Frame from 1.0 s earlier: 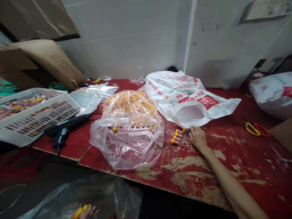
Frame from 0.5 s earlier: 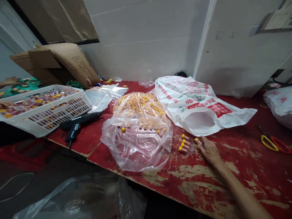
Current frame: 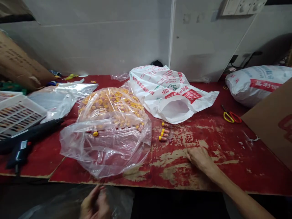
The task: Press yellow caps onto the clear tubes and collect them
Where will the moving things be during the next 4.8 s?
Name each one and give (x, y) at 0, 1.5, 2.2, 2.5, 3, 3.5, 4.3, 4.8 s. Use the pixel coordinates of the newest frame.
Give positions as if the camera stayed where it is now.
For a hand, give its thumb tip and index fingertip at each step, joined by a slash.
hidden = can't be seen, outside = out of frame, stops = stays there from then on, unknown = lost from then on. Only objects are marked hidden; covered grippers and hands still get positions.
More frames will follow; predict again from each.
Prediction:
yellow-capped clear tube: hidden (162, 176) (163, 174) (159, 179) (155, 176) (158, 175) hidden hidden
yellow-capped clear tube: (163, 139) hidden (164, 169) (161, 176) (161, 177) (162, 176) hidden hidden
yellow-capped clear tube: (166, 131) (166, 131) (166, 131) (166, 131) (166, 131) (166, 131) (166, 127) (169, 139)
left hand: (103, 190)/(97, 186) (162, 164)/(164, 164) (161, 165)/(162, 162) (155, 163)/(160, 167) (157, 165)/(162, 165) (165, 168)/(163, 163) unknown
right hand: (188, 153)/(190, 157) (187, 153)/(189, 159) (167, 170)/(164, 169) (167, 141)/(166, 135) (180, 150)/(184, 156) (184, 154)/(183, 159) (167, 130)/(167, 127) (178, 148)/(181, 153)

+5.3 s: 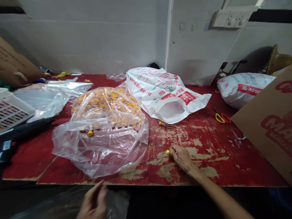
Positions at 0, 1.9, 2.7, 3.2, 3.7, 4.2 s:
yellow-capped clear tube: (169, 153) (99, 207) hidden hidden hidden hidden
yellow-capped clear tube: (163, 124) (110, 196) hidden hidden hidden hidden
left hand: (119, 182)/(115, 177) (113, 194)/(111, 187) (90, 187)/(91, 181) (135, 132)/(138, 130) (133, 135)/(136, 132) unknown
right hand: (170, 149)/(170, 153) (151, 172)/(146, 169) (166, 159)/(161, 157) (176, 121)/(172, 118) (170, 104)/(172, 103) (173, 117)/(173, 115)

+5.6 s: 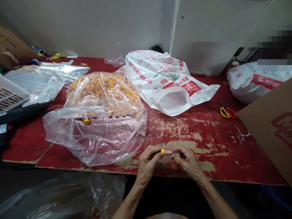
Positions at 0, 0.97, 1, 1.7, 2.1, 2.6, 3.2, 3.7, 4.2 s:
yellow-capped clear tube: (167, 152) (166, 153) (165, 153) (163, 154) (162, 157) (164, 159) (163, 159) (168, 151) (172, 145)
left hand: (162, 154)/(163, 150) (159, 156)/(159, 154) (159, 156)/(159, 152) (155, 155)/(154, 152) (154, 157)/(156, 158) (156, 158)/(157, 161) (155, 159)/(157, 163) (149, 153)/(150, 150) (132, 145)/(134, 142)
right hand: (173, 155)/(172, 154) (173, 156)/(170, 156) (173, 156)/(170, 155) (170, 160)/(168, 155) (169, 160)/(167, 162) (168, 160)/(165, 161) (167, 158)/(167, 164) (176, 148)/(178, 152) (172, 144)/(173, 144)

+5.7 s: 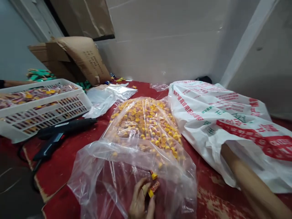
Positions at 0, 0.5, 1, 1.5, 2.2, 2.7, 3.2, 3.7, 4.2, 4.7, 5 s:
yellow-capped clear tube: (153, 189) (159, 186) (160, 189) outside outside outside outside outside outside outside outside
left hand: (149, 193)/(150, 183) (154, 192)/(159, 183) (161, 201)/(162, 190) outside unknown

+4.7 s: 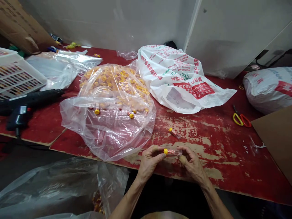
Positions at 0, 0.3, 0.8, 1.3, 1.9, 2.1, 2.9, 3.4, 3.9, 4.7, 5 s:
yellow-capped clear tube: (170, 151) (170, 151) (170, 152) (172, 155) (171, 153) (172, 153) (173, 138) (176, 134) stops
yellow-capped clear tube: (130, 116) (130, 116) (130, 116) (130, 116) (130, 116) (130, 116) (130, 116) (131, 121) (132, 128) (153, 140) (169, 151)
left hand: (166, 155)/(165, 151) (166, 155)/(165, 150) (166, 155)/(165, 151) (168, 157)/(167, 154) (167, 156)/(166, 152) (167, 156)/(166, 152) (130, 132)/(132, 131) (131, 113)/(131, 114) (135, 128)/(131, 127) (150, 143)/(148, 139) (168, 153)/(165, 147)
right hand: (178, 153)/(176, 151) (179, 151)/(176, 153) (178, 155)/(176, 152) (181, 152)/(179, 157) (180, 152)/(177, 151) (181, 151)/(180, 158) (182, 141)/(182, 137) (190, 114)/(188, 113) (173, 98)/(171, 96) (176, 133)/(171, 129) (176, 155)/(174, 151)

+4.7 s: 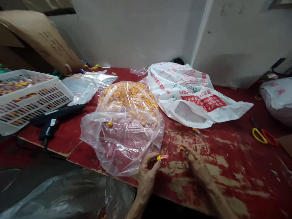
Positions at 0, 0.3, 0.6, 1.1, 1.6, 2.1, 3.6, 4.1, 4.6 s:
yellow-capped clear tube: (162, 158) (181, 172) (186, 174) (184, 174) (180, 173) (180, 171) (179, 172) (180, 176) (180, 159)
left hand: (160, 162)/(157, 156) (178, 174)/(175, 166) (181, 176)/(179, 170) (178, 176)/(178, 170) (174, 174)/(174, 169) (173, 172)/(174, 168) (173, 173)/(174, 170) (173, 173)/(174, 171) (141, 143)/(141, 146)
right hand: (187, 152)/(181, 146) (187, 177)/(186, 172) (190, 179)/(185, 171) (187, 175)/(182, 165) (185, 174)/(184, 177) (189, 176)/(186, 170) (190, 178)/(186, 172) (190, 174)/(190, 183) (190, 167)/(190, 157)

